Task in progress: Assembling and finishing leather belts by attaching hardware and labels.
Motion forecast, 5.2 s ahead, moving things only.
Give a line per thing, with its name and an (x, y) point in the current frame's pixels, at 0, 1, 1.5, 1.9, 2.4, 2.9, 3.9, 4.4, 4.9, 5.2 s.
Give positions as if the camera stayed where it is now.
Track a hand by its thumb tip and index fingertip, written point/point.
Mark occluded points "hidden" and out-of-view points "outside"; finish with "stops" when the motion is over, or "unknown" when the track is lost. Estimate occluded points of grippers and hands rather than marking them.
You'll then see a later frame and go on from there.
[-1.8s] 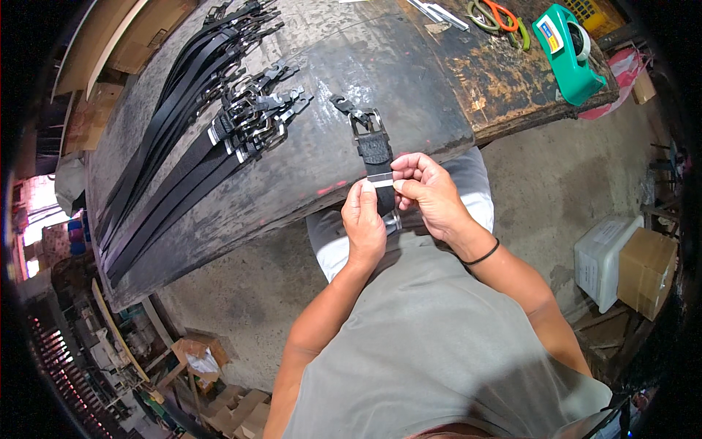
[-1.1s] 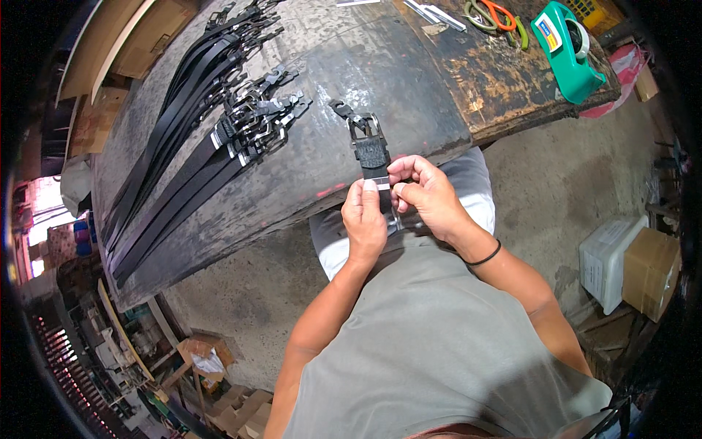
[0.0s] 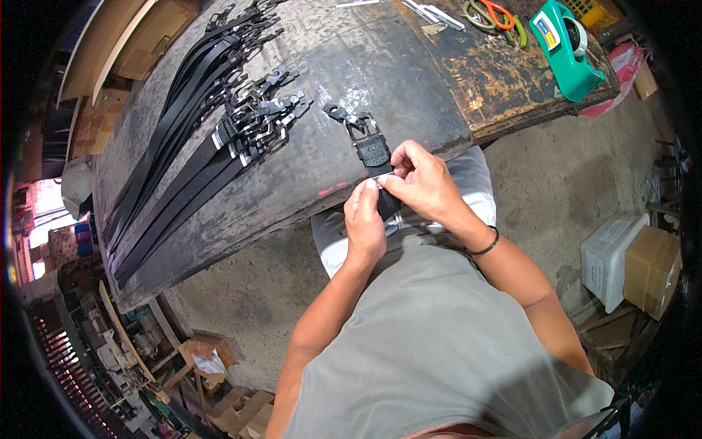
black leather belt with buckle: (375, 160) (399, 205) (411, 226) (209, 224) (242, 193) (242, 206) (244, 211) (220, 232) (211, 244) (210, 240)
small white label: (376, 180) (432, 167) (396, 158) (374, 153) (353, 149) (353, 132) (391, 150) hidden hidden hidden
left hand: (368, 181)/(384, 176) (399, 237)/(391, 218) (323, 281)/(317, 264) (138, 318)/(129, 303) (177, 233)/(147, 201) (359, 152)/(340, 122) (374, 153)/(358, 157) (425, 177)/(398, 173) (418, 162)/(400, 165) (428, 175)/(410, 175)
right hand: (393, 176)/(397, 167) (479, 109)/(444, 87) unknown

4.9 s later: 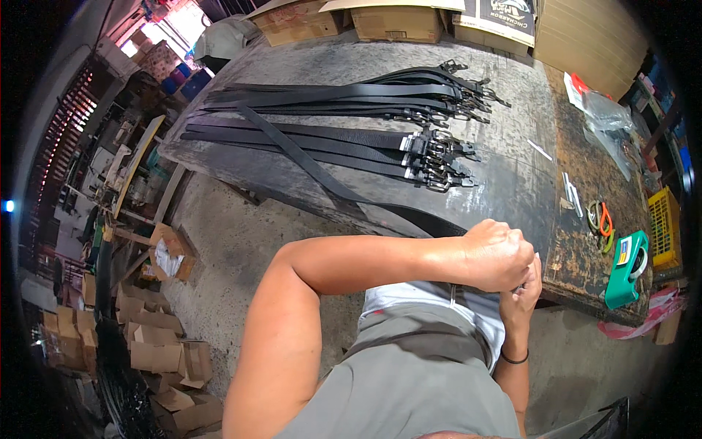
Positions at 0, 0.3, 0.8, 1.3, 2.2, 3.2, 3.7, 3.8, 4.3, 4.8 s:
black leather belt with buckle: (346, 195) (350, 193) (410, 194) (424, 195) (416, 193) (410, 190) (424, 190) (425, 192) (422, 192) (413, 192)
small white label: hidden hidden (513, 280) (527, 258) (528, 267) (525, 263) hidden hidden hidden hidden
left hand: (523, 268)/(510, 263) (524, 278)/(512, 272) (502, 274)/(485, 258) (508, 263)/(527, 244) (525, 264)/(515, 249) (517, 261)/(507, 241) (528, 271)/(515, 256) (530, 277)/(517, 261) (529, 285)/(512, 268) (527, 285)/(510, 271)
right hand: (502, 270)/(513, 258) (509, 272)/(515, 261) (493, 287)/(515, 270) (526, 279)/(537, 259) (537, 288)/(535, 284) (531, 289)/(540, 273) (501, 294)/(527, 274) (488, 289)/(520, 267) (497, 280)/(515, 272) (499, 277)/(514, 275)

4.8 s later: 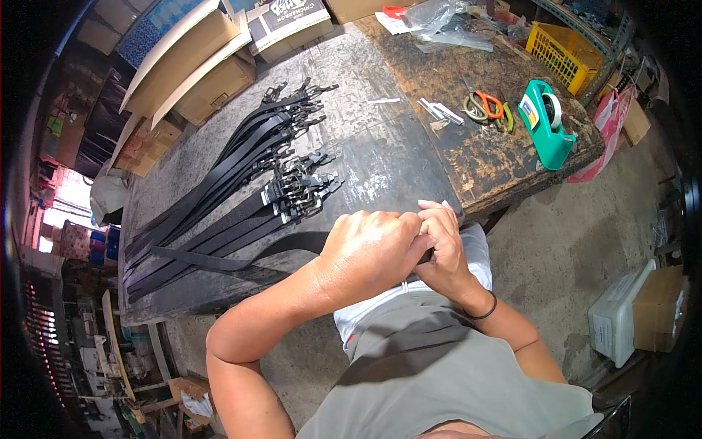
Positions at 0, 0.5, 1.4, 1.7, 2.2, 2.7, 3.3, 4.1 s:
black leather belt with buckle: (269, 249) (268, 250) (280, 243) (287, 233) (287, 233) (282, 238) (275, 247) (260, 255)
left hand: (424, 242)/(397, 244) (422, 243)/(398, 246) (391, 210)/(381, 191) (430, 235)/(425, 194) (424, 235)/(428, 197) (436, 220)/(423, 215) (439, 229)/(416, 229) (439, 240)/(415, 233)
right hand: (409, 245)/(418, 235) (413, 241)/(422, 233) (463, 221)/(457, 188) (465, 227)/(460, 191) (469, 230)/(459, 196) (429, 238)/(431, 207) (437, 238)/(440, 222) (435, 238)/(443, 223)

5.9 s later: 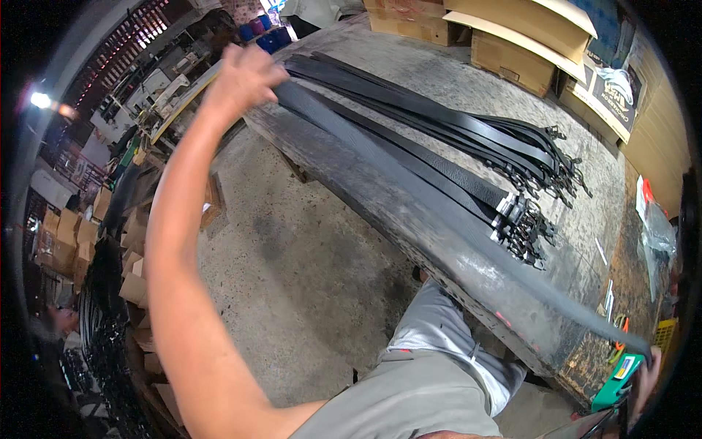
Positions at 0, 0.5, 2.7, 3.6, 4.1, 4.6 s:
black leather belt with buckle: (433, 203) (393, 161) (440, 179) (397, 154) (407, 155) (415, 162)
left hand: (284, 99)/(293, 75) (422, 205)/(437, 173) (316, 123)/(320, 98) (456, 215)/(474, 190) (439, 195)/(451, 177) (464, 235)/(475, 206)

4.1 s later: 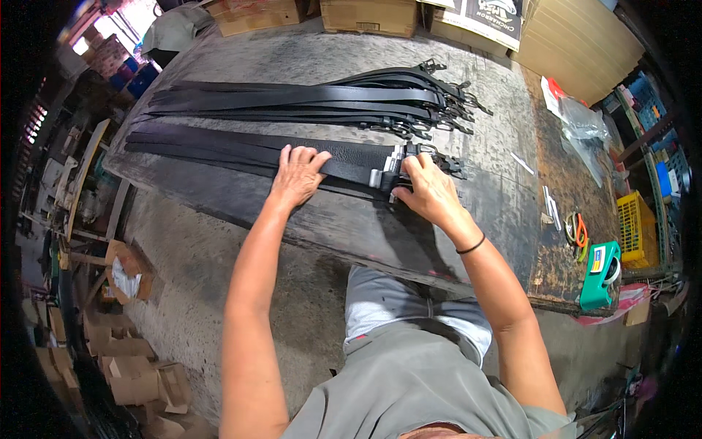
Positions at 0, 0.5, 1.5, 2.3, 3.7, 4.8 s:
black leather belt with buckle: (274, 154) (282, 159) (259, 152) (259, 152) (259, 152) hidden
black leather belt with buckle: hidden hidden hidden (298, 102) (316, 71) (422, 205)
left hand: (324, 177)/(329, 154) (364, 206)/(363, 173) (397, 191)/(396, 165) (409, 198)/(387, 164) (404, 194)/(380, 151) (288, 119)/(298, 112)
right hand: (400, 193)/(409, 170) (417, 186)/(424, 177) (442, 147)/(445, 144) (433, 113)/(435, 93) (457, 51)/(459, 32) (629, 337)/(627, 327)

